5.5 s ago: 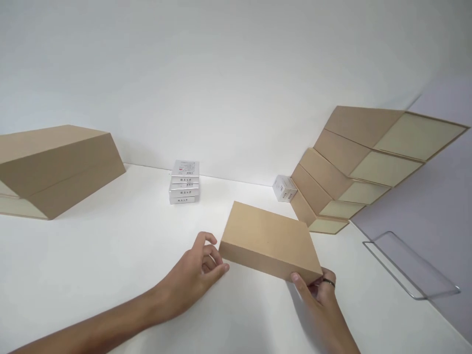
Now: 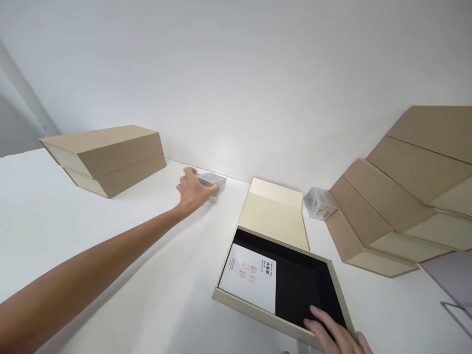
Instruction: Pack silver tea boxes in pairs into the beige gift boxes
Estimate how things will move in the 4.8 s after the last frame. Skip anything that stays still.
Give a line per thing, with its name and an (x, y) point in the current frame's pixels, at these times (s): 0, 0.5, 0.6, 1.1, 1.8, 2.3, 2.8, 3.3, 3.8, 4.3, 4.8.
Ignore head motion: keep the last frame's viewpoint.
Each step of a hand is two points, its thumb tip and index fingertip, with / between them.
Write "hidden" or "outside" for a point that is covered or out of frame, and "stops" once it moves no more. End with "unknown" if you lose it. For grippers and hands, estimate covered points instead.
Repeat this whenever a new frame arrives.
beige gift box: hidden (283, 279) (283, 279) (283, 279) (283, 279) (275, 277) (273, 279) stops
silver tea box: (249, 277) (249, 277) (249, 277) (249, 277) (261, 285) (252, 296) (251, 302) (250, 306) (248, 309) (250, 310) (245, 312)
silver tea box: (211, 182) (298, 275) (305, 287) (306, 299) (307, 306) (304, 310) (304, 313) (304, 315) (305, 314) (307, 318) (303, 318)
left hand: (216, 182)/(196, 171) (318, 322)/(319, 265) (336, 346)/(331, 282) (309, 308)/(288, 274) (257, 337)/(260, 272) (257, 350)/(267, 294) outside/(277, 283) outside/(278, 295) outside/(277, 305) outside/(288, 308) outside/(277, 295)

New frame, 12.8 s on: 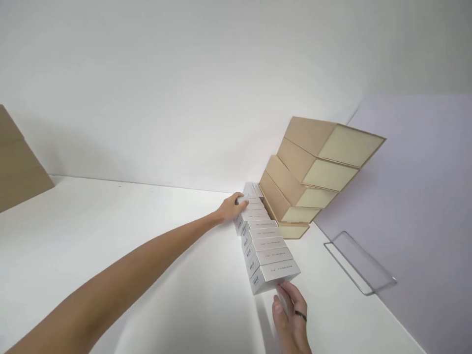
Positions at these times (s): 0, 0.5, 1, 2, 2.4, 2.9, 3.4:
row of silver tea boxes: (263, 244) (221, 245) (224, 205) (218, 192) stops
left hand: (247, 201)/(245, 197) (185, 263)/(185, 225) (202, 214)/(203, 195) (213, 199)/(210, 187) (213, 196)/(211, 187) (208, 199)/(206, 181) (174, 241)/(176, 233)
right hand: (281, 294)/(285, 282) (257, 252)/(270, 242) (235, 204)/(248, 196) (211, 195)/(215, 184) (212, 195)/(217, 187) (222, 198)/(230, 184) (309, 148)/(365, 136)

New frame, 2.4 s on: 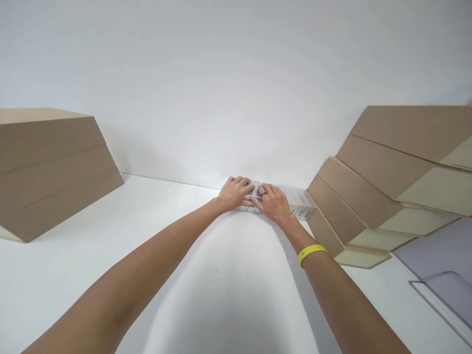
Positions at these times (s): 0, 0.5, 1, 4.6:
beige gift box: (420, 134) (420, 134) (423, 140) outside
left hand: (254, 201)/(251, 190) (251, 204)/(249, 184) (222, 251)/(229, 246) unknown
right hand: (252, 198)/(257, 191) (272, 206)/(285, 193) (410, 148)/outside outside

